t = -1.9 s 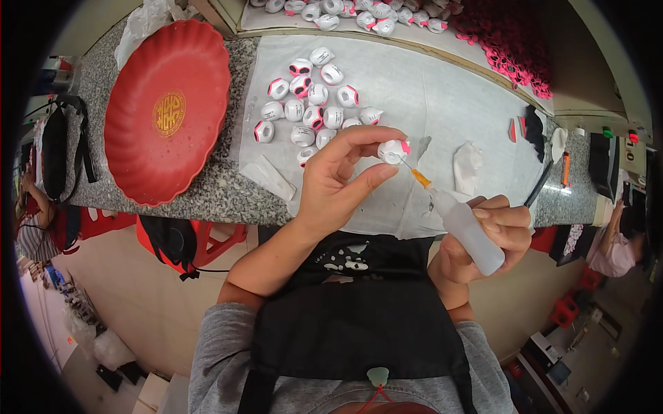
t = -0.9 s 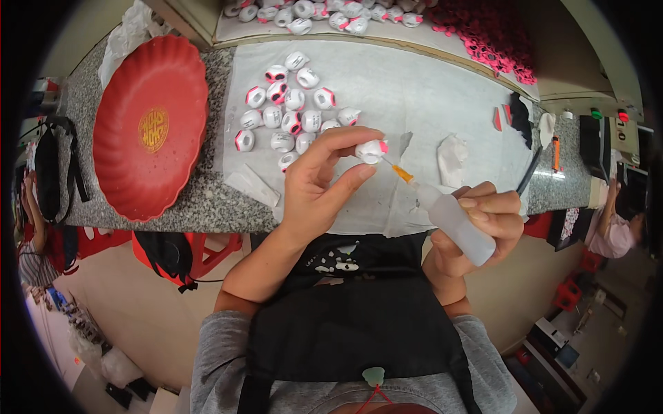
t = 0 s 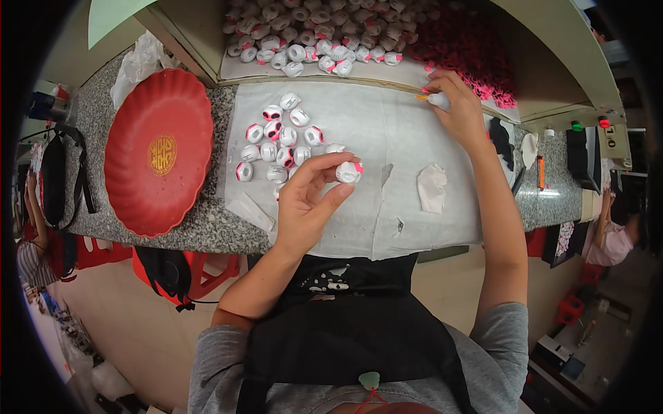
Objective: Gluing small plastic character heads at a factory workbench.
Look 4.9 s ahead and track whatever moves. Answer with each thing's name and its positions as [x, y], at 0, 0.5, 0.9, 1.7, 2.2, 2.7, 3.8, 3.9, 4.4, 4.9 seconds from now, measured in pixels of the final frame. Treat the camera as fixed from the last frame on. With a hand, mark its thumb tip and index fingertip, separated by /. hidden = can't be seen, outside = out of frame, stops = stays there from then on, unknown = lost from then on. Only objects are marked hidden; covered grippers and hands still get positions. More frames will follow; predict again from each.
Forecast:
glue bottle with orange needle tip: [439, 100] [436, 196] [419, 205] [409, 202] [411, 208] [412, 207] [411, 214] [411, 213] [426, 203] [424, 198]
white character head with pink bow: [349, 172] [351, 176] [362, 184] [366, 196] [374, 207] [375, 200] [374, 217] [376, 213] [358, 195] [342, 179]
tiny pink sunglasses: [426, 91] [394, 183] [369, 200] [366, 206] [376, 215] [373, 209] hidden hidden hidden hidden
left hand: [352, 191]/[347, 157] [352, 193]/[349, 159] [360, 199]/[361, 174] [357, 209]/[363, 185] [364, 218]/[371, 196] [364, 212]/[374, 188] [369, 230]/[372, 210] [371, 228]/[375, 207] [361, 156]/[369, 142] [397, 65]/[408, 56]
right hand: [437, 101]/[433, 87] [399, 191]/[403, 184] [379, 206]/[390, 199] [370, 212]/[375, 180] [370, 226]/[381, 195] [373, 215]/[380, 189] [379, 228]/[378, 201] [381, 226]/[379, 200] [397, 197]/[405, 167] [419, 208]/[429, 181]

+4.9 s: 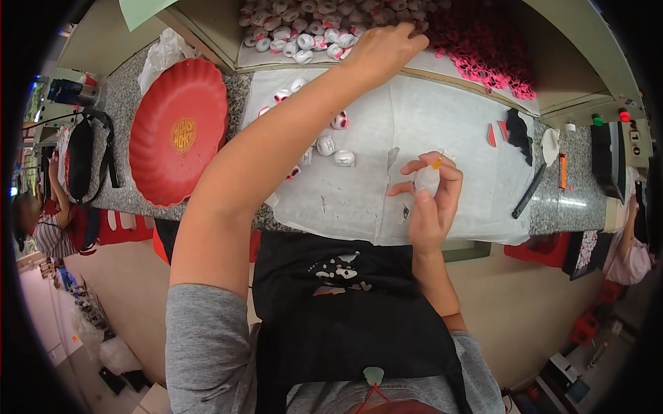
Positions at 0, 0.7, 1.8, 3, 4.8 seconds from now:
glue bottle with orange needle tip: [427, 181] [460, 193] hidden [406, 226] [434, 174]
left hand: [405, 51]/[415, 43] [354, 169]/[358, 142] unknown
right hand: [422, 191]/[433, 163] [456, 205]/[475, 182] unknown

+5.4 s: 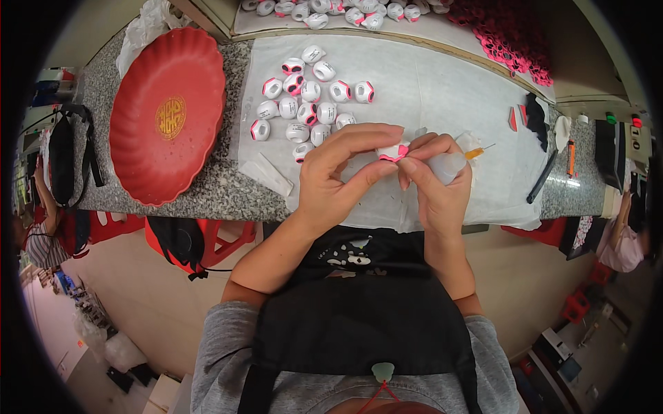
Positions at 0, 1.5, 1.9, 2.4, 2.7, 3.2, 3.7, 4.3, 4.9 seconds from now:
glue bottle with orange needle tip: [448, 167] [448, 175] [444, 172] [444, 185] [460, 171] [464, 168] [475, 171] [470, 206] [452, 221]
white character head with pink bow: [392, 151] [405, 160] [403, 162] [405, 176] [415, 145] [395, 125] stops
white character head with pink bow: hidden hidden hidden hidden hidden hidden [396, 123] [334, 121] [372, 141]
tiny pink sunglasses: [391, 158] [402, 170] [401, 170] hidden hidden hidden hidden hidden hidden
left hand: [390, 166]/[392, 135] [391, 170]/[403, 146] [394, 175]/[401, 149] [397, 183]/[405, 164] [409, 160]/[418, 142] [414, 15]/[407, 1] [393, 133]/[396, 108] [344, 144]/[327, 103] [369, 160]/[360, 116]
right hand: [406, 162]/[417, 155] [405, 177]/[408, 144] [408, 176]/[407, 147] [406, 186]/[410, 159] [430, 163]/[437, 135] [450, 175]/[467, 151] [470, 185]/[483, 148] [448, 223]/[489, 198] [416, 235]/[469, 218]

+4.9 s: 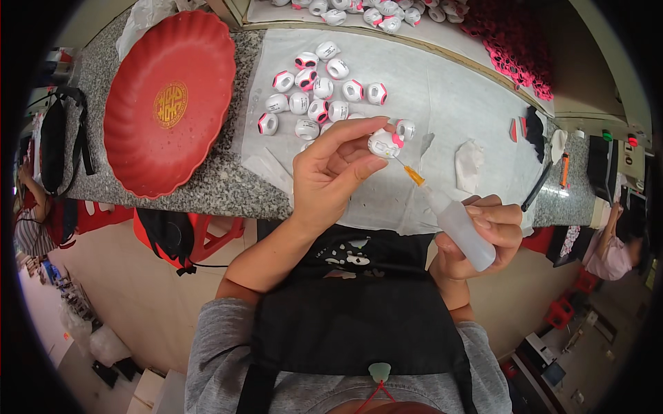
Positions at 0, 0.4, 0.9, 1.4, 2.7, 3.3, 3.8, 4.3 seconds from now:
glue bottle with orange needle tip: [460, 227] [456, 226] [459, 224] [458, 226] [497, 149] [489, 51] [477, 79] [451, 164]
white character head with pink bow: [385, 144] [383, 142] [387, 145] [385, 143] [372, 137] [379, 136] [378, 135] [414, 167]
left hand: [382, 163]/[375, 118] [380, 165]/[378, 120] [384, 167]/[382, 123] [383, 165]/[379, 120] [371, 157]/[365, 120] [378, 155]/[374, 118] [377, 153]/[369, 115] [409, 185]/[418, 150]
right hand: [425, 239]/[476, 224] [421, 237]/[472, 224] [425, 234]/[475, 223] [424, 233]/[473, 222] [482, 151]/[503, 140] [488, 54]/[492, 46] [483, 81]/[479, 66] [423, 158]/[420, 134]

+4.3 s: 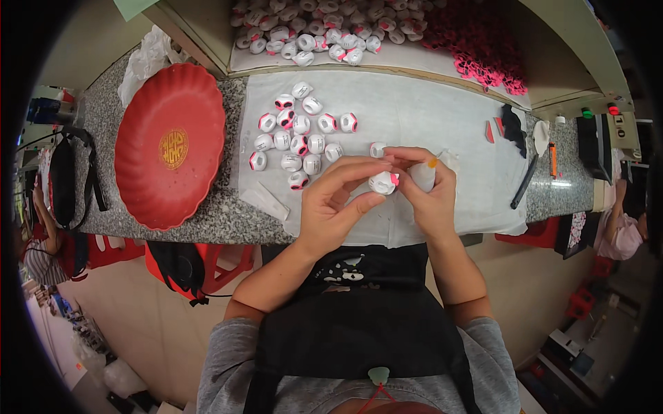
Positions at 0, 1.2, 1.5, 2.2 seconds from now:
glue bottle with orange needle tip: [423, 175] [434, 197] [423, 200] [424, 201]
white character head with pink bow: [383, 183] [384, 185] [383, 190] [389, 197]
left hand: [382, 200]/[384, 168] [379, 201]/[381, 174] [373, 203]/[378, 175] [378, 209]/[387, 186]
right hand: [396, 174]/[389, 153] [394, 197]/[403, 188] [387, 208]/[399, 177] [387, 213]/[397, 189]

